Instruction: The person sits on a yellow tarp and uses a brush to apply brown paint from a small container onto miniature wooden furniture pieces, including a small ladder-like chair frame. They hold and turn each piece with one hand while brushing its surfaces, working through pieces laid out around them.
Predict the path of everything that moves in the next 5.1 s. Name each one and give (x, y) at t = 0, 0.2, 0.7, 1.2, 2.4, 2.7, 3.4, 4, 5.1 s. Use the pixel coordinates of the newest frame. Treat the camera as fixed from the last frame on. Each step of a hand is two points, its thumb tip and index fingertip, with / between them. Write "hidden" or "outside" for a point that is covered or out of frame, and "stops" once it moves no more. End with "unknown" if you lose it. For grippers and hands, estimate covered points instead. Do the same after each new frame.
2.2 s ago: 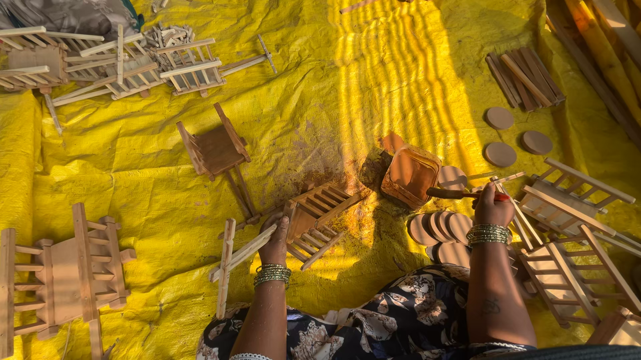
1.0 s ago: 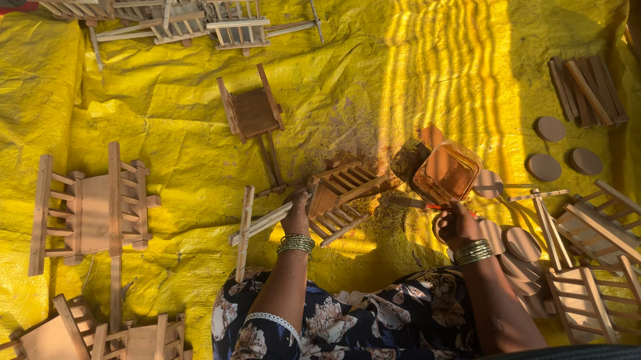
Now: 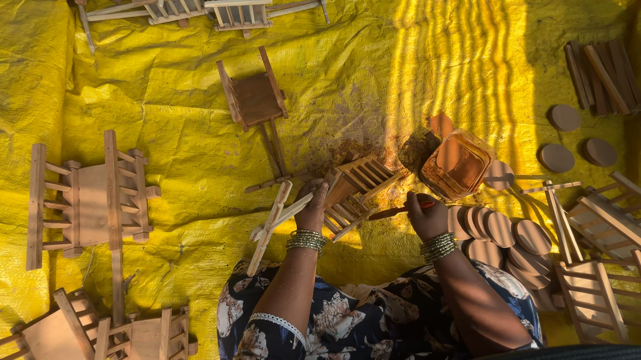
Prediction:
red-handled paintbrush: (399, 210) (391, 200) (383, 201) (376, 211) (390, 214) (375, 208) (377, 221) (390, 209) (377, 210)
right hand: (407, 194)/(407, 200) (398, 190)/(395, 196) (386, 198)/(385, 198) (375, 210)/(376, 208) (395, 210)/(396, 211) (381, 205)/(380, 205) (378, 225)/(378, 226) (395, 202)/(392, 206) (388, 200)/(381, 206)

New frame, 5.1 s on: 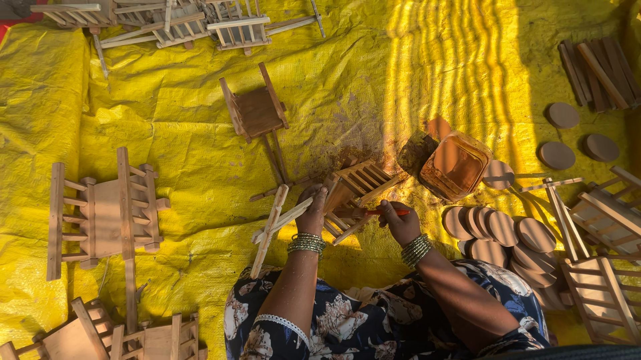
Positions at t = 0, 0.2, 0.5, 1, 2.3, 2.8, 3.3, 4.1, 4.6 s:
red-handled paintbrush: (375, 212) (385, 217) (369, 219) (372, 216) (372, 224) (373, 226) (362, 234) (379, 229) (388, 221)
right hand: (385, 202)/(379, 208) (394, 204)/(391, 211) (373, 213)/(373, 216) (378, 214)/(378, 214) (377, 235)/(368, 224) (380, 236)/(370, 224) (363, 239)/(357, 227) (381, 227)/(378, 225) (394, 215)/(388, 217)

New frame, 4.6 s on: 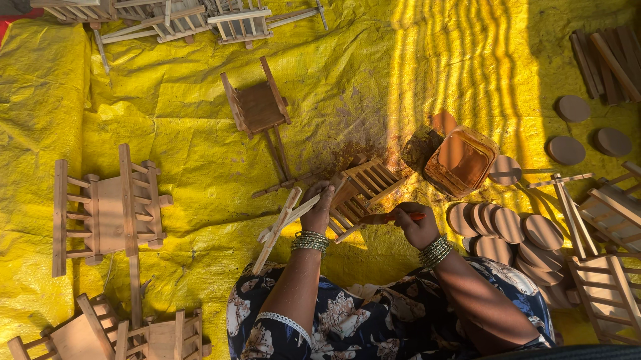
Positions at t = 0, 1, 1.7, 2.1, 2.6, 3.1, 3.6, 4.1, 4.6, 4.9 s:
red-handled paintbrush: (391, 218) (379, 221) (371, 229) (372, 221) (380, 223) (381, 225) (370, 235) (359, 245) (366, 236) (368, 227)
right hand: (397, 212)/(391, 215) (385, 220)/(381, 220) (374, 229)/(372, 229) (375, 216)/(372, 219) (383, 212)/(380, 221) (385, 211)/(383, 224) (367, 239)/(365, 232) (354, 247)/(354, 237) (362, 235)/(360, 229) (370, 228)/(368, 226)

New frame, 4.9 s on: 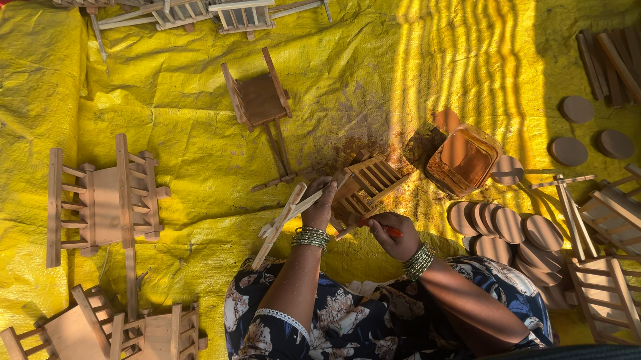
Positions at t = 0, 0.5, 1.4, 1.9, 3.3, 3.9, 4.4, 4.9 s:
red-handled paintbrush: (370, 224) (371, 231) (383, 231) (386, 227) (393, 214) (385, 231) (373, 237) (373, 242)
left hand: (332, 186)/(330, 181) (333, 186)/(329, 181) (332, 185)/(329, 180) (334, 185)/(330, 181) (333, 186)/(331, 181) (350, 188)/(344, 175) (356, 193)/(355, 175) (353, 187)/(352, 177)
right hand: (372, 225)/(370, 223) (372, 235)/(369, 228) (387, 235)/(379, 229) (389, 232)/(379, 226) (402, 212)/(390, 213) (392, 229)/(386, 229) (374, 237)/(376, 238) (370, 243)/(372, 243)

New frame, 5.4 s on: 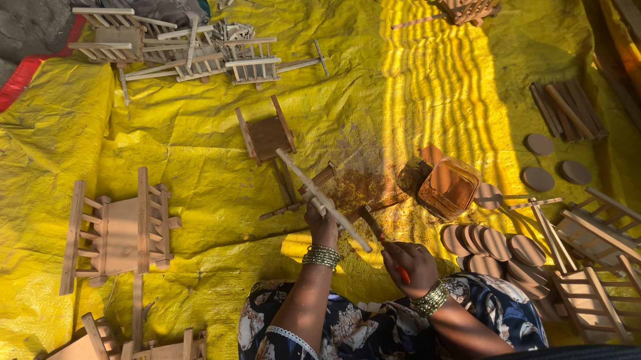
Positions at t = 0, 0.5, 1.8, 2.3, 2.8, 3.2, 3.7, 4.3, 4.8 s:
miniature wooden cart with slatted sides and pale yoke: (335, 204) (342, 201) (352, 227) (356, 228) (357, 229) (356, 226) (356, 227) (358, 226) (361, 223)
red-handled paintbrush: (384, 241) (380, 257) (398, 247) (401, 246) (407, 239) (388, 257) (419, 228) (480, 195) (478, 188)
left hand: (328, 201)/(322, 191) (337, 201)/(321, 196) (330, 206)/(332, 216) (340, 216)/(336, 214) (341, 216)/(337, 215) (338, 213)/(334, 213) (335, 214)/(332, 212) (337, 212)/(336, 213) (338, 209)/(336, 212)
right hand: (383, 256)/(382, 244) (379, 273)/(376, 256) (397, 261)/(395, 246) (403, 258)/(402, 243) (414, 242)/(407, 236) (395, 255)/(388, 255) (420, 235)/(417, 229) (480, 195)/(480, 191) (480, 183)/(481, 186)

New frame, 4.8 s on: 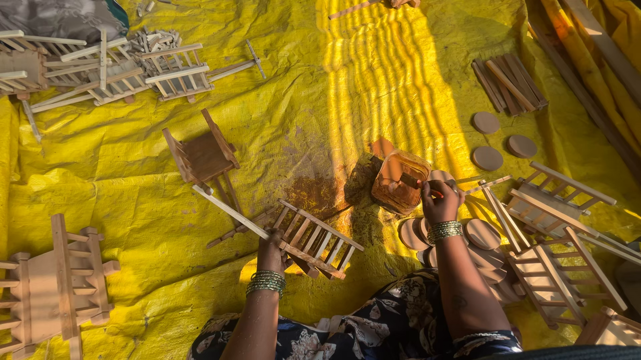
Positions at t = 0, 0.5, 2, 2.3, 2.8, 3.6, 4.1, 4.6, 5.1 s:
red-handled paintbrush: (421, 186) (447, 198) (400, 203) (351, 249) (357, 236) (337, 270) (338, 257) (346, 235) (364, 230)
right hand: (422, 181)/(423, 183) (456, 189)/(454, 195) (431, 208)/(418, 206) (365, 244)/(356, 243) (366, 244)/(361, 237) (346, 271)/(343, 269) (345, 265)/(342, 254) (362, 239)/(355, 233) (381, 229)/(373, 228)

